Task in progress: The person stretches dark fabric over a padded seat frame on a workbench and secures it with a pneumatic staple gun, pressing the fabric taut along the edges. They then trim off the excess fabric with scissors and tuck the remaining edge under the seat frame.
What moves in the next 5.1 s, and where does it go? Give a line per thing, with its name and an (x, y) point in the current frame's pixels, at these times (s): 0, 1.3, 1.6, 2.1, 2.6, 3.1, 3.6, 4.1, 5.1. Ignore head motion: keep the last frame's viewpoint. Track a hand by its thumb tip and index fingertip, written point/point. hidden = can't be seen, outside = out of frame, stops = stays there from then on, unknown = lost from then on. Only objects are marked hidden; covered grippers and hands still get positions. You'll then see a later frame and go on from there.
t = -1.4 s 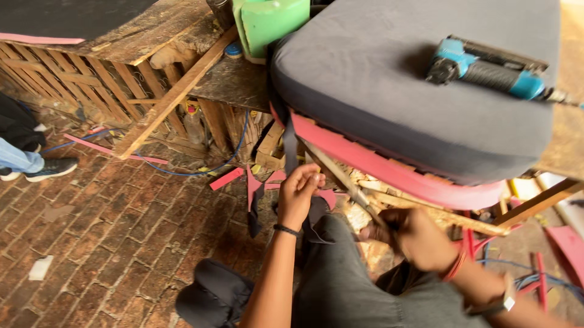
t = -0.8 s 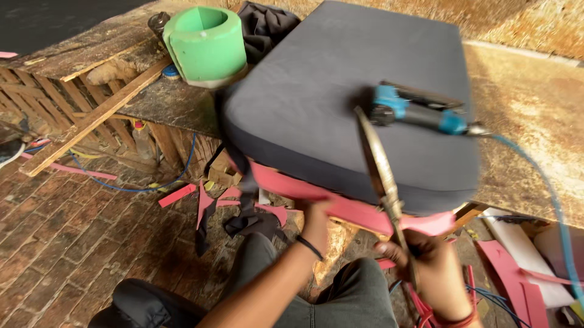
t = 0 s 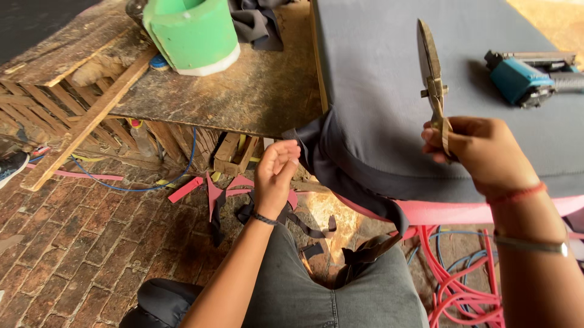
large brass-handled scissors: (435, 91) outside outside stops
padded seat covered in dark gray fabric: (447, 82) (522, 119) (496, 100) stops
left hand: (299, 159)/(299, 144) (486, 226)/(458, 187) (410, 220)/(411, 209) (466, 180)/(466, 170) (455, 224)/(479, 221) (441, 227)/(470, 221) (465, 217)/(458, 215) (449, 221)/(443, 222) (435, 205)/(435, 205)
right hand: (434, 132)/(428, 136) outside (547, 202)/(583, 173) (461, 232)/(502, 220) (462, 245)/(469, 233) (450, 225)/(460, 225) (402, 254)/(425, 238) (406, 219)/(426, 213) outside

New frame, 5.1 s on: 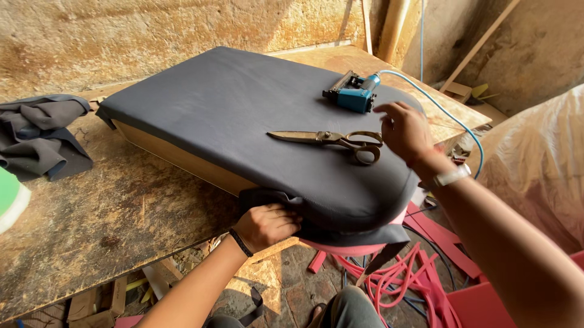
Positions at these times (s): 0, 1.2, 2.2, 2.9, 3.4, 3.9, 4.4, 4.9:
blue pneumatic staple gun: (354, 93) (408, 122) (336, 256) (355, 281) (342, 262) (331, 255) (331, 255) (359, 275)
left hand: (294, 226)/(295, 226) (292, 225)/(295, 226) (302, 218)/(303, 221) (326, 241)/(334, 230) (321, 246)/(323, 233) (322, 251)/(318, 233) (324, 254)/(313, 231) (331, 249)/(330, 223)
right hand: (386, 122)/(379, 113) (397, 142)/(415, 121) (336, 280)/(345, 250) (365, 316)/(361, 269) (348, 284)/(346, 254) (337, 278)/(340, 248) (337, 280)/(339, 246) (363, 302)/(362, 266)

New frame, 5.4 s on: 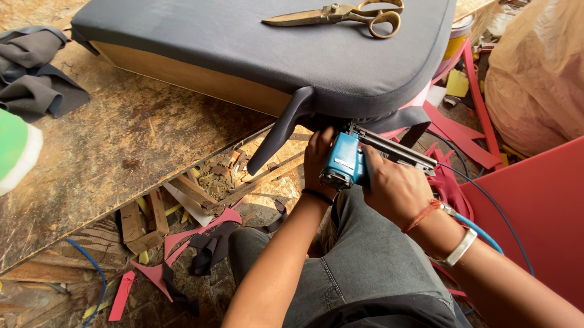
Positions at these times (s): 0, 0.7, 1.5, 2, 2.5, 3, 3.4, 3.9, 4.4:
blue pneumatic staple gun: (363, 159) (384, 177) (343, 17) (340, 28) (335, 36) (341, 34) stops
left hand: (348, 154)/(339, 134) (337, 144)/(337, 124) (332, 125)/(325, 127) (330, 124)/(326, 125) (330, 132)/(324, 125) (326, 129)/(322, 126) (323, 124)/(321, 123) (320, 129)/(321, 128) (328, 120)/(323, 122)
right hand: (368, 182)/(366, 144) (387, 202)/(390, 167) (335, 54)/(340, 1) (340, 58)/(332, 13) (352, 52)/(345, 30) (339, 146)/(334, 135) (334, 141)/(327, 133) (339, 136)/(338, 140) (336, 141)/(327, 139)

